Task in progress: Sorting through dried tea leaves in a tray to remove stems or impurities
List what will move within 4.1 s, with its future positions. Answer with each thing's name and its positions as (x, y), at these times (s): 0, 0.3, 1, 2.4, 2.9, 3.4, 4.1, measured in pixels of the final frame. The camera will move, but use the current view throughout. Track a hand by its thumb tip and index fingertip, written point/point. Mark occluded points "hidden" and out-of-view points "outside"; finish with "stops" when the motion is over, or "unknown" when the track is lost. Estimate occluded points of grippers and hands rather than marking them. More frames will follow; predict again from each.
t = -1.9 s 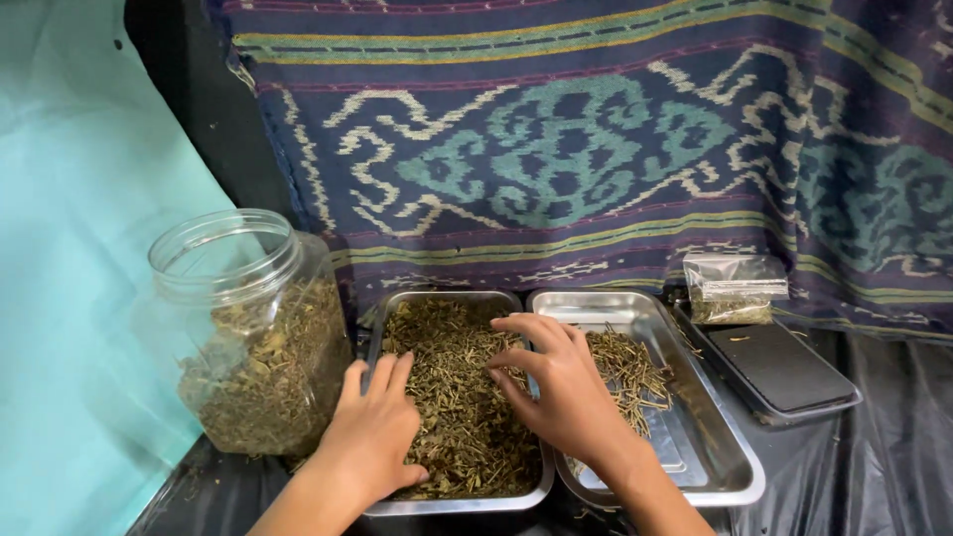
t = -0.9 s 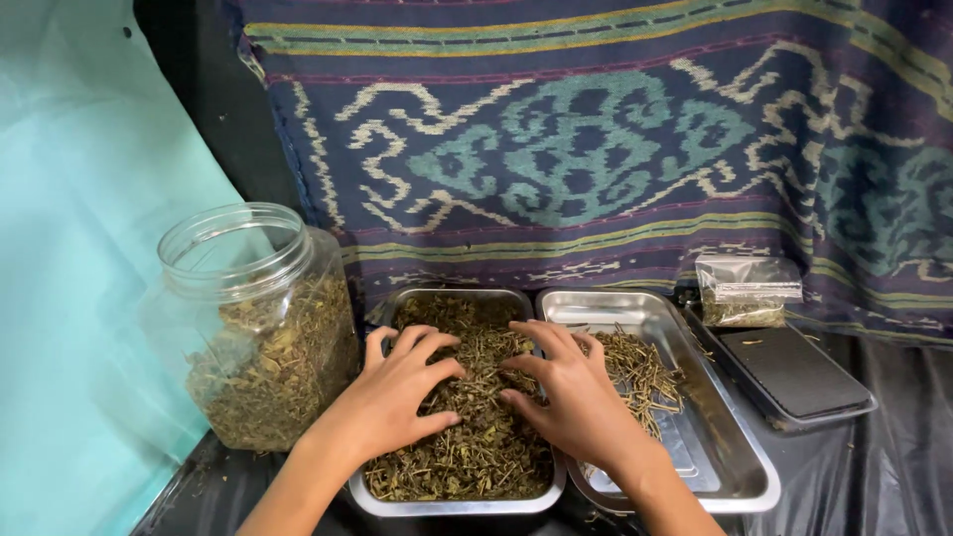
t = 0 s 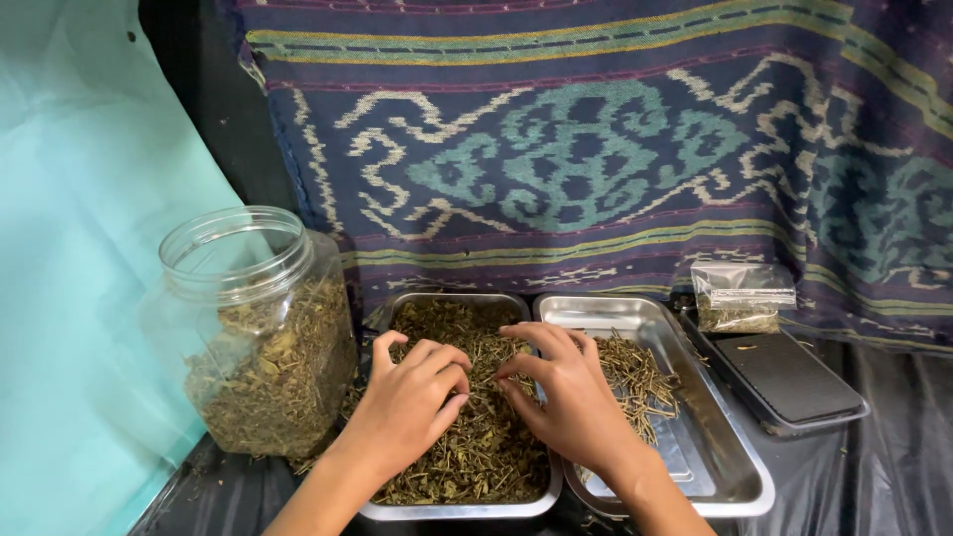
left hand: (465, 397)/(463, 395) (475, 394)/(473, 388) (447, 376)/(445, 379) (448, 381)/(448, 383) (461, 388)/(463, 385) (476, 410)/(467, 400) (474, 393)/(469, 388)
right hand: (504, 385)/(499, 382) (494, 398)/(496, 393) (590, 338)/(596, 340) (586, 391)/(567, 394) (499, 423)/(494, 391) (502, 407)/(504, 394) (500, 429)/(503, 424)

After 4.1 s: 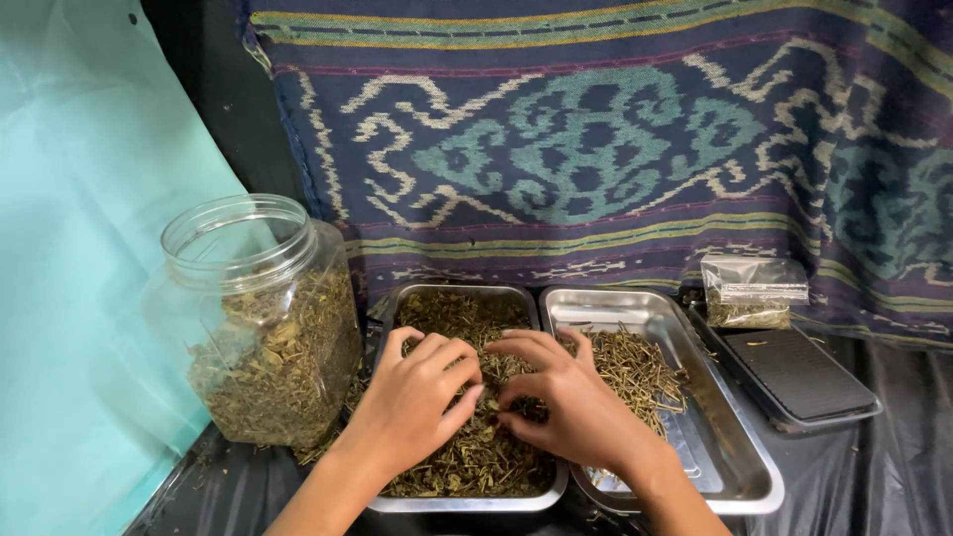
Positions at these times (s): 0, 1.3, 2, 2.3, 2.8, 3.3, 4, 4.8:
small yellow-green tea leaf: hidden hidden (444, 321) (252, 193) hidden hidden hidden hidden
left hand: (480, 387)/(475, 382) (498, 404)/(511, 367) (434, 320)/(439, 306) (248, 204)/(239, 199) (423, 266)/(429, 260) (507, 381)/(508, 360) (316, 220)/(325, 235) (519, 355)/(518, 337)
right hand: (506, 423)/(509, 419) (504, 383)/(498, 382) (512, 378)/(515, 374) (513, 385)/(511, 376) (491, 407)/(483, 398) (513, 373)/(512, 366) (514, 363)/(516, 361) (521, 379)/(520, 375)

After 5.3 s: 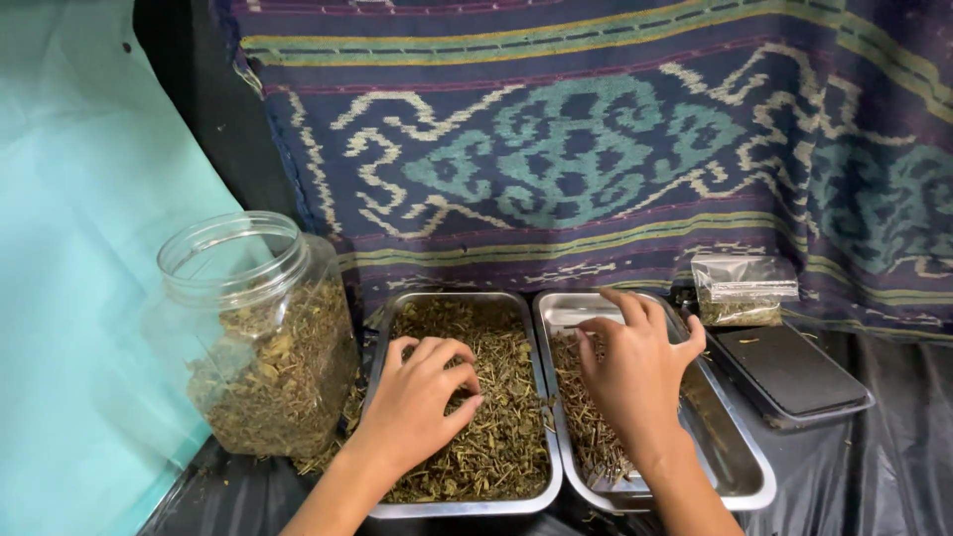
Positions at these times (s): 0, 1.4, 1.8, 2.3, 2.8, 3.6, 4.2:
loose pile of dried tea leaves: (485, 420) (485, 420) (485, 420) (458, 412) (459, 420) (466, 419) (466, 415)
left hand: (482, 398)/(471, 395) (474, 377)/(480, 365) (463, 381)/(467, 357) (460, 374)/(464, 358) (460, 372)/(460, 364) (464, 390)/(462, 380) (461, 376)/(461, 372)
right hand: (581, 338)/(582, 335) (518, 372)/(517, 364) (558, 344)/(572, 343) (489, 431)/(487, 391) (486, 414)/(490, 407) (500, 397)/(498, 394) (563, 347)/(573, 351)

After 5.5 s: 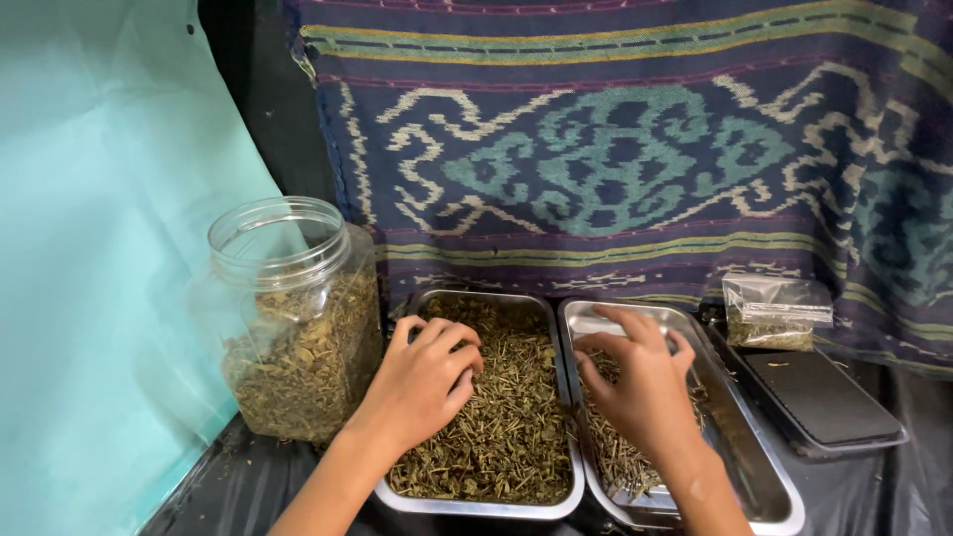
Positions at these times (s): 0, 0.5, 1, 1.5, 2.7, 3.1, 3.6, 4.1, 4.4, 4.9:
loose pile of dried tea leaves: (488, 414) (488, 414) (488, 414) (488, 414) (488, 414) (493, 433) (513, 419) (510, 443) (515, 433) (515, 433)
left hand: (470, 371)/(475, 371) (477, 394)/(473, 392) (489, 389)/(487, 385) (500, 388)/(503, 381) (354, 259)/(365, 269) (536, 415)/(534, 360) (515, 406)/(512, 380) (522, 401)/(526, 380) (531, 413)/(527, 378) (518, 381)/(519, 373)
right hand: (576, 365)/(574, 346) (561, 376)/(556, 360) (540, 388)/(534, 374) (548, 380)/(539, 367) (562, 369)/(560, 361) (550, 396)/(554, 377) (544, 446)/(552, 426) (532, 412)/(539, 409) (533, 392)/(535, 399) (539, 388)/(536, 391)

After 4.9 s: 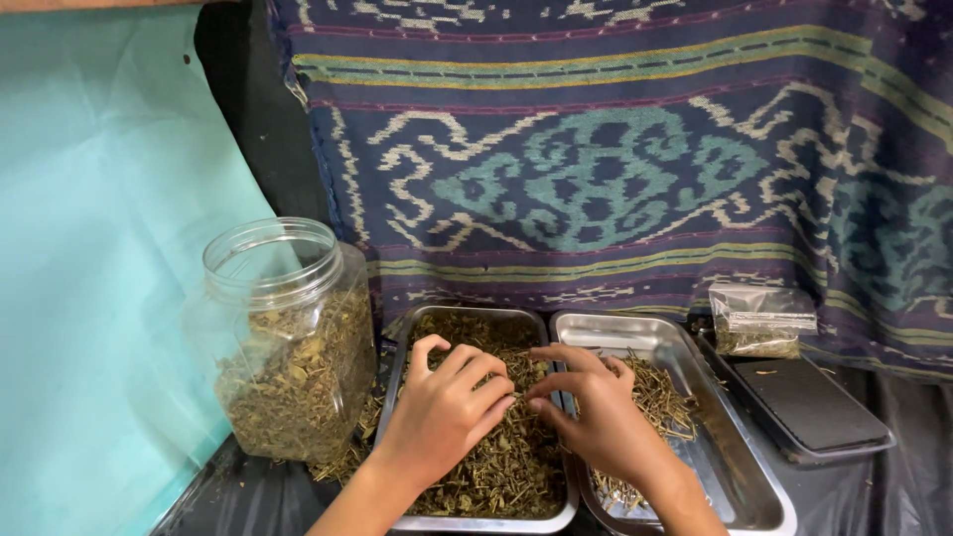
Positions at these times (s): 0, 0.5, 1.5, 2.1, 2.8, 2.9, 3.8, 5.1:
loose pile of dried tea leaves: (500, 450) (500, 450) (476, 426) (482, 429) (489, 432) (483, 431) stops
left hand: (509, 397)/(509, 389) (452, 316)/(455, 307) (411, 515)/(386, 474) (469, 415)/(457, 401) (488, 425)/(465, 429) (489, 402)/(472, 393) (471, 419)/(460, 420) (447, 364)/(449, 359)
right hand: (530, 404)/(527, 407) (536, 410)/(533, 400) (530, 419)/(527, 401) (529, 422)/(528, 404) (528, 421)/(527, 403) (526, 420)/(521, 402) (515, 432)/(508, 413) (614, 381)/(617, 374)

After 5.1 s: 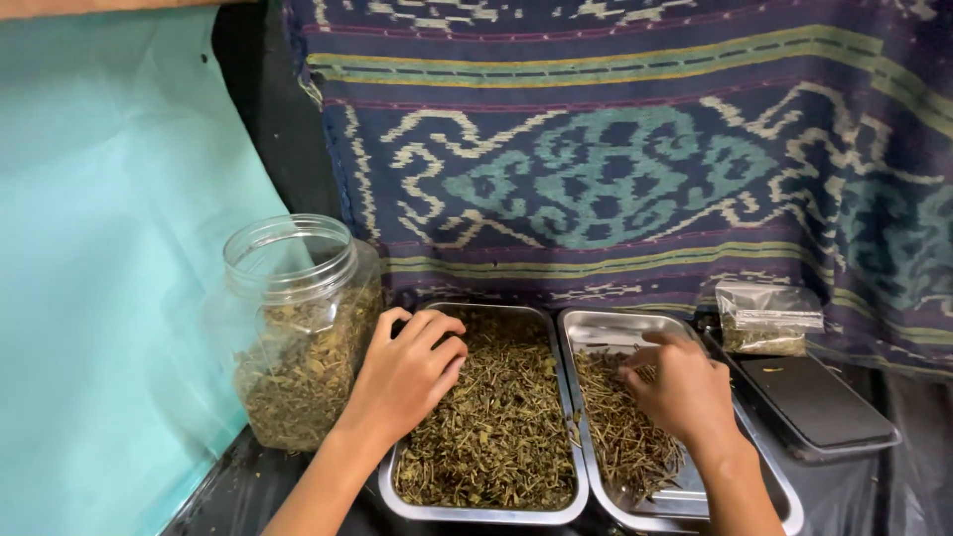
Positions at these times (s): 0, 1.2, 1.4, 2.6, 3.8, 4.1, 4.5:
left hand: (459, 357)/(461, 352) (471, 376)/(469, 364) (474, 387)/(467, 374) (474, 383)/(476, 383) (517, 400)/(516, 396) (480, 382)/(480, 375) (468, 375)/(463, 362)
right hand: (622, 375)/(625, 368) (530, 419)/(526, 404) (534, 411)/(524, 383) (547, 428)/(544, 422) (520, 406)/(520, 398) (575, 373)/(568, 359) (581, 363)/(585, 347)

